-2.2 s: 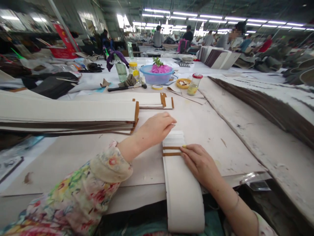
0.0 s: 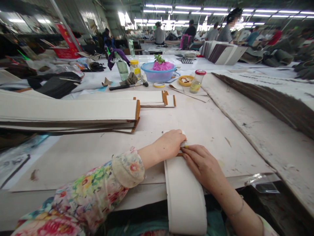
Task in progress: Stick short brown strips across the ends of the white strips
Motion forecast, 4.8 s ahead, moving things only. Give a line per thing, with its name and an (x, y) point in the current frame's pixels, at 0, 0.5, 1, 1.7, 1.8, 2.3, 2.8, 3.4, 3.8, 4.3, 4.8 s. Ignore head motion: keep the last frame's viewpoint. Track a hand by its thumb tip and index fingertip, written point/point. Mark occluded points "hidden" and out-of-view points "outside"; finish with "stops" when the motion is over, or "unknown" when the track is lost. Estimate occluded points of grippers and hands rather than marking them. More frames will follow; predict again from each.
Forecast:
left hand: (182, 145)/(185, 145) (183, 149)/(184, 151) (173, 145)/(175, 144) (172, 146)/(172, 149) (172, 147)/(173, 148) (172, 158)/(169, 145) (168, 159)/(168, 150) (172, 121)/(173, 124) (165, 133)/(162, 135) (168, 137)/(166, 138) (185, 136)/(192, 127)
right hand: (187, 157)/(181, 151) (186, 156)/(181, 154) (184, 155)/(182, 154) (177, 151)/(176, 150) (177, 151)/(177, 151) (172, 151)/(169, 145) (170, 154)/(166, 152) (173, 153)/(169, 147) (175, 152)/(169, 148) (175, 152)/(170, 148) (175, 154)/(169, 151)

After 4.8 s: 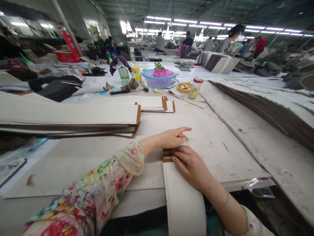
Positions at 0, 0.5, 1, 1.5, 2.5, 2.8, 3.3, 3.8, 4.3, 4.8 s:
left hand: (184, 141)/(191, 132) (175, 144)/(182, 143) (177, 146)/(185, 147) (179, 151)/(182, 151) (172, 147)/(172, 148) (167, 148)/(168, 146) (163, 149)/(167, 149) (167, 135)/(168, 136) (176, 141)/(177, 139) (177, 140)/(184, 140)
right hand: (175, 158)/(169, 156) (178, 161)/(171, 155) (179, 162)/(173, 154) (183, 156)/(179, 152) (176, 150)/(174, 148) (176, 150)/(173, 146) (176, 151)/(168, 147) (174, 151)/(171, 150) (176, 152)/(172, 151) (176, 151)/(176, 152)

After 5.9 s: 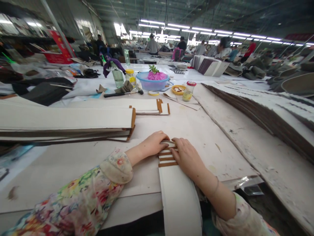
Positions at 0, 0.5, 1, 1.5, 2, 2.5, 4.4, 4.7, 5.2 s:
small bunch of white strips with brown ends: (179, 188) (180, 187) (179, 189) (179, 187) (179, 188) (179, 189) (45, 112) (58, 117) hidden
thick stack of white strips with brown ends: (60, 122) (60, 122) (60, 122) (60, 122) (60, 122) (60, 122) (60, 122) (60, 122) (82, 133)
left hand: (168, 145)/(170, 142) (168, 145)/(167, 146) (163, 146)/(163, 144) (158, 148)/(162, 147) (168, 176)/(162, 144) (168, 174)/(160, 144) unknown
right hand: (173, 148)/(172, 142) (171, 148)/(168, 145) (171, 148)/(165, 143) (170, 149)/(165, 146) (178, 137)/(174, 140) (176, 142)/(172, 146) (124, 110)/(127, 107) (117, 100)/(122, 94) (70, 124)/(91, 118)

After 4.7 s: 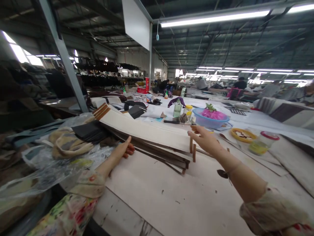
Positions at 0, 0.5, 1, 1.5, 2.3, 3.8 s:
thick stack of white strips with brown ends: (145, 146) (140, 137) (143, 144) (144, 150) (171, 166) (203, 169)
left hand: (132, 137)/(134, 149) (139, 148)/(138, 160) (141, 156)/(141, 166) (135, 161)/(144, 164) (172, 180)/(180, 186) (195, 180)/(202, 151)
right hand: (188, 133)/(189, 128) (151, 140)/(159, 138) (155, 136)/(161, 140) (153, 138)/(159, 145) (184, 155)/(175, 144) (217, 191)/(210, 153)

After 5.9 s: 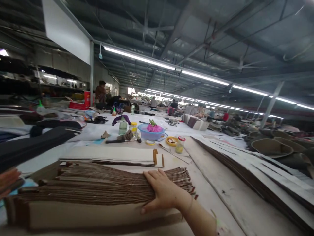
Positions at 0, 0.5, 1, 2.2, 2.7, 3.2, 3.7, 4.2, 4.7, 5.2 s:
thick stack of white strips with brown ends: (105, 193) (113, 192) (125, 183) (132, 183) (130, 186) (133, 184) (134, 184) (136, 184) stops
right hand: (144, 216)/(143, 172) (140, 218)/(140, 172) (140, 213)/(141, 177) (155, 172)/(149, 165) (154, 170)/(150, 173) (156, 170)/(150, 170) (156, 170)/(150, 170) (158, 168)/(152, 167) (156, 170)/(151, 166) (157, 169)/(154, 168)

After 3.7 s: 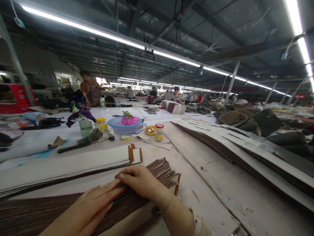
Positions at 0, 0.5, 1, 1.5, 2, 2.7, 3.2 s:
thick stack of white strips with brown ends: (87, 208) (89, 208) (90, 209) (92, 209) (89, 212) (73, 226) (65, 226)
left hand: (108, 208)/(121, 192) (110, 206)/(122, 191) (108, 207)/(119, 191) (107, 205)/(121, 186) (109, 206)/(123, 186) (110, 206)/(124, 189) (112, 207)/(124, 182)
right hand: (120, 177)/(114, 179) (125, 173)/(116, 174) (119, 178)/(114, 174) (123, 175)/(120, 174) (130, 168)/(124, 168) (174, 140)/(173, 137) (122, 178)/(129, 180)

